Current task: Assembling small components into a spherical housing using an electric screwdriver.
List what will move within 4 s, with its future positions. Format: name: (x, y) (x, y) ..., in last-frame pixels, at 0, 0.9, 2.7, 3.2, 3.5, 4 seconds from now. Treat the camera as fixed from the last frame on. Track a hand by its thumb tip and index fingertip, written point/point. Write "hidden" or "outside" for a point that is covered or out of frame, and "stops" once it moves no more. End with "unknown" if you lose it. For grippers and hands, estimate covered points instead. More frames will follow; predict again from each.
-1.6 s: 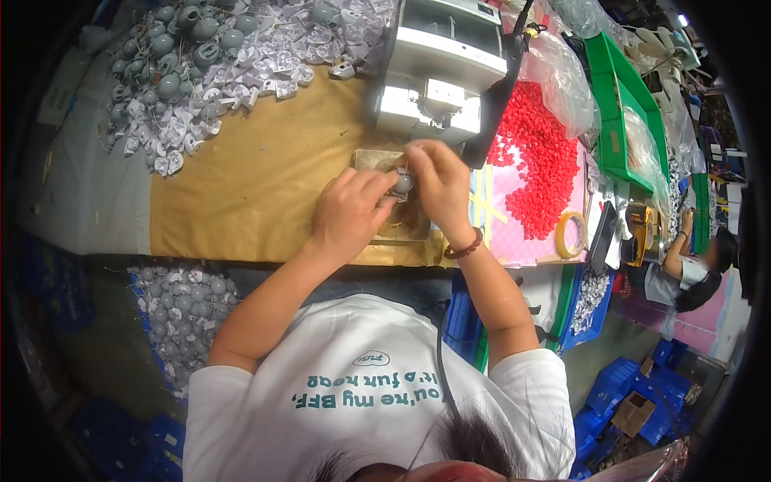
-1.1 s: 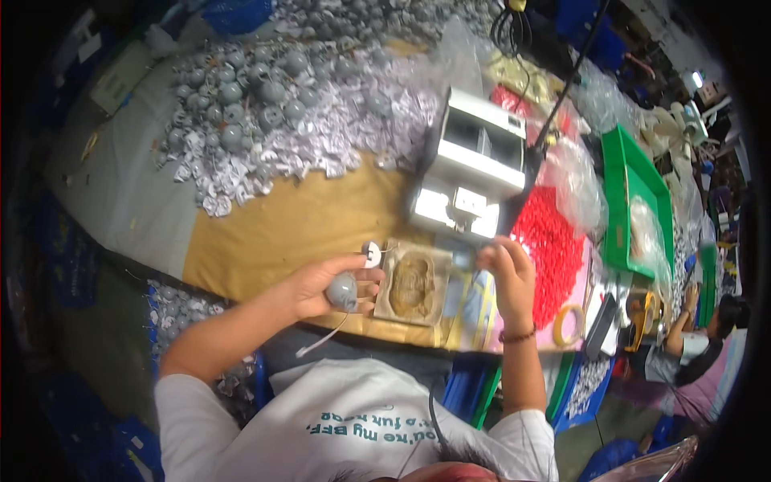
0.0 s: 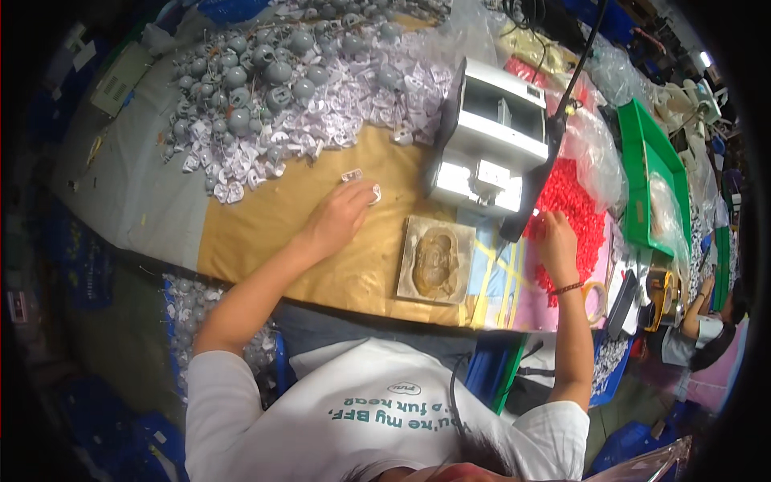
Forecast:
gray ball housing with cord: hidden hidden (389, 270) (407, 296) (406, 295) (392, 253)
small white plastic insert: (375, 194) (405, 217) (440, 258) stops
left hand: (366, 208)/(375, 195) (393, 232)/(398, 220) (404, 288)/(418, 272) (412, 301)/(418, 294) (409, 297)/(419, 289) (418, 282)/(439, 257)
right hand: (544, 227)/(544, 221) (504, 247)/(508, 241) (456, 267)/(442, 245) (449, 275)/(441, 253) (446, 280)/(442, 260) (491, 275)/(486, 249)

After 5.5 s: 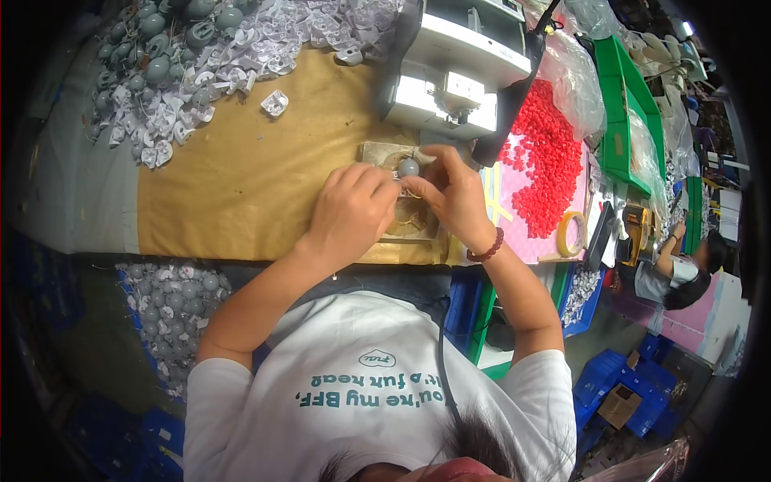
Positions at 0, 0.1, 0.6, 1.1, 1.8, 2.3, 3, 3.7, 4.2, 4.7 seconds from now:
black electric screwdriver: (508, 106) (508, 106) (525, 98) (525, 43) (529, 114) (513, 146) (518, 95) stops
gray ball housing with cord: (407, 170) (410, 170) (410, 170) (409, 172) (406, 172) (405, 171) (412, 178) (413, 175) (313, 48) hidden
small white plastic insert: (395, 176) (397, 178) (408, 186) (408, 187) (406, 184) (407, 187) (407, 192) (407, 191) (329, 6) hidden
small white plastic insert: (275, 104) (275, 104) (275, 104) (275, 104) (275, 104) (275, 104) (275, 104) (275, 104) (275, 104) (307, 129)
left hand: (387, 206)/(400, 182) (395, 197)/(405, 170) (400, 193)/(406, 168) (400, 194)/(404, 169) (400, 193)/(403, 168) (401, 192)/(402, 170) (399, 199)/(403, 172) (399, 196)/(404, 170) outside/(326, 3) (288, 102)/(290, 77)
right hand: (404, 183)/(422, 155) (404, 183)/(425, 148) (510, 96)/(528, 88) (488, 26)/(509, 12) (429, 142)/(457, 115) (418, 166)/(455, 120) (471, 149)/(483, 128) (433, 123)/(427, 129) (527, 148)/(514, 145) (517, 152)/(518, 137)

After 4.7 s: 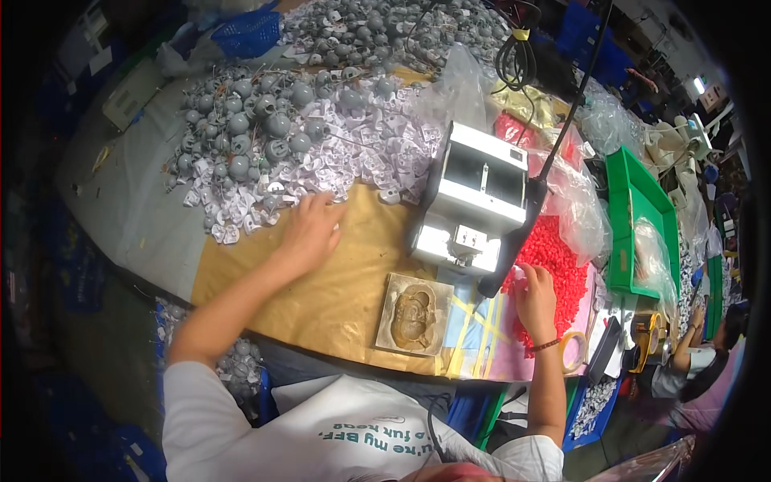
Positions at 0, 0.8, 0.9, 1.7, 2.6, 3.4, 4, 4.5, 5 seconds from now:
gray ball housing with cord: hidden hidden hidden hidden hidden (380, 353) (390, 347) (372, 301) (367, 302)
small white plastic insert: (352, 256) (390, 303) (404, 312) (415, 309) stops
left hand: (339, 226)/(344, 206) (379, 308)/(385, 291) (389, 314)/(396, 298) (281, 121)/(282, 103) (301, 138)/(301, 132) (410, 325)/(418, 325) (394, 349)/(399, 343) (402, 331)/(417, 310) (402, 329)/(416, 313)
right hand: (522, 282)/(524, 269) (534, 281)/(532, 272) (531, 282)/(528, 273) (422, 325)/(419, 313) (466, 304)/(465, 294) (441, 322)/(436, 309) (427, 331)/(420, 312) (453, 326)/(445, 307) (440, 301)/(443, 280)

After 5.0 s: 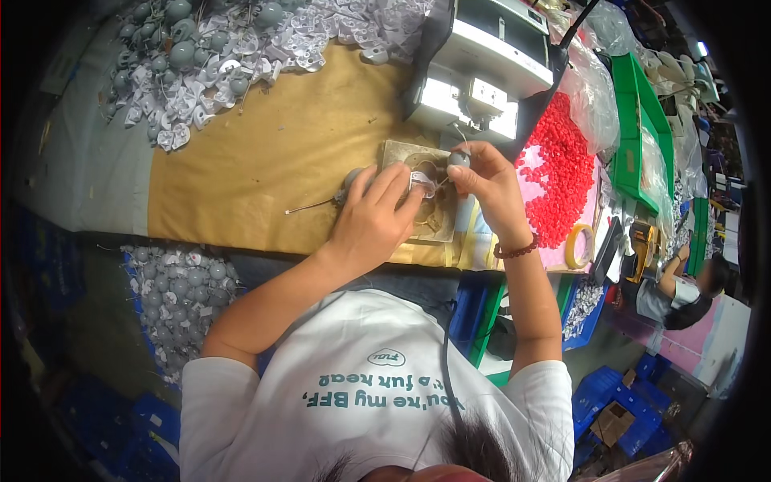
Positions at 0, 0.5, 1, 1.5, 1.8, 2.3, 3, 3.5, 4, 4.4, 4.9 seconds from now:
black electric screwdriver: (534, 108) (534, 108) (534, 108) (534, 108) (534, 108) (568, 113) (546, 78) (545, 131) (531, 158) (565, 133) (533, 109)
gray ball housing with cord: (357, 182) (356, 182) (357, 181) (356, 180) (428, 171) (348, 192) (427, 184) (425, 177) (422, 178) (428, 172) (430, 185)
left hand: (403, 213)/(420, 191) (407, 216)/(410, 200) (405, 211)/(418, 191) (403, 211)/(414, 194) (414, 199)/(424, 170) (418, 195)/(424, 171) (418, 196)/(422, 170) (418, 195)/(420, 172) (418, 196)/(421, 173) (416, 194)/(420, 163) (412, 199)/(418, 178)
right hand: (448, 176)/(449, 151) (433, 207)/(414, 174) (445, 173)/(446, 158) (422, 188)/(439, 169) (425, 186)/(442, 149) (555, 108)/(578, 101) (490, 79)/(514, 41) (454, 149)/(488, 101) (440, 167)/(459, 132) (556, 123)/(555, 118) (434, 161)/(431, 147)

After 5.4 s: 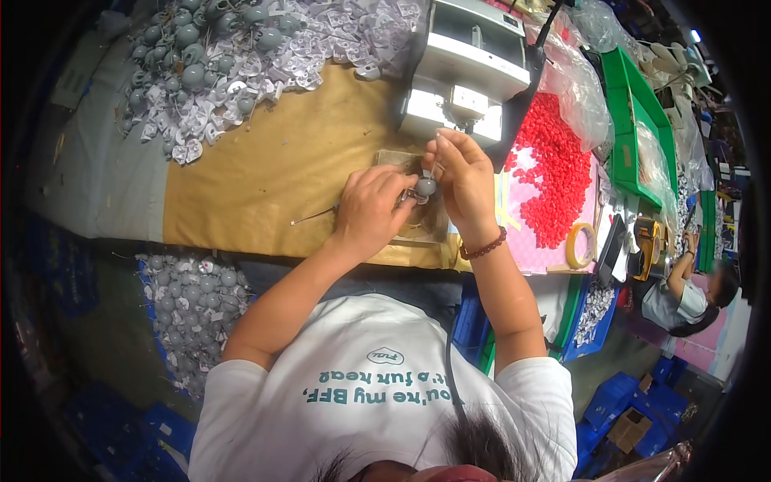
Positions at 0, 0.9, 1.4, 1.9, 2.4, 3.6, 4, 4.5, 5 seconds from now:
gray ball housing with cord: hidden hidden hidden hidden hidden (265, 14) (427, 159) (396, 229) (390, 223)
small white plastic insert: hidden hidden (328, 123) (325, 154) (415, 193) stops
left hand: (410, 203)/(411, 182) (323, 5)/outside (312, 136)/(324, 115) (319, 168)/(318, 150) (419, 208)/(415, 180) (254, 30)/outside (410, 169)/(403, 111) (405, 234)/(401, 205) (398, 226)/(396, 204)
right hand: (442, 142)/(434, 132) (533, 157)/(532, 146) (525, 157)/(524, 147) (525, 156)/(526, 150) (528, 163)/(522, 154) (421, 206)/(417, 191) (441, 172)/(449, 126) (438, 205)/(431, 194) (430, 210)/(414, 191)

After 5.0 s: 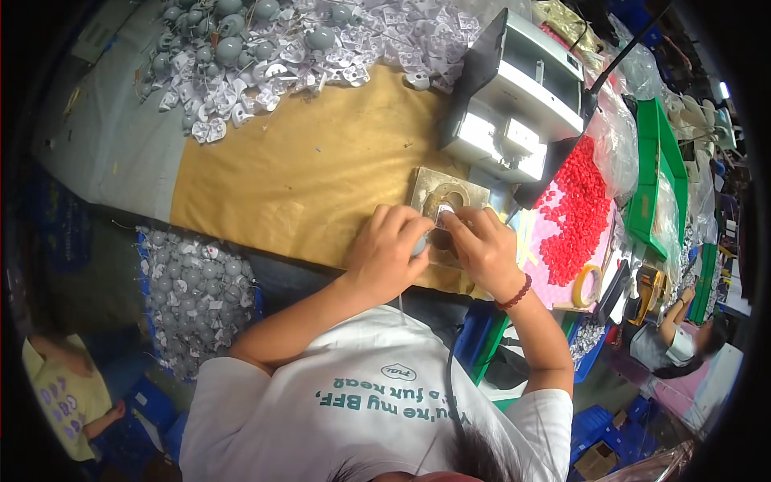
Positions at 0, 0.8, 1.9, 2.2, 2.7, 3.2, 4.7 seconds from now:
black electric screwdriver: (558, 151) (558, 151) (558, 151) (558, 151) (558, 151) (558, 151) (583, 173)
gray ball housing with cord: (418, 243) (429, 235) (492, 239) (503, 227) (458, 203) (456, 199) (454, 207)
left hand: (425, 248)/(429, 226) (432, 233)/(430, 226) (429, 237)/(448, 216) (429, 236)/(448, 215) (424, 239)/(442, 221) (444, 228)/(458, 198) (443, 221)/(454, 197)
right hand: (459, 235)/(448, 215) (462, 234)/(454, 215) (489, 248)/(497, 232) (505, 227)/(507, 211) (458, 214)/(464, 204) (455, 211)/(476, 187) (504, 174)/(548, 128)

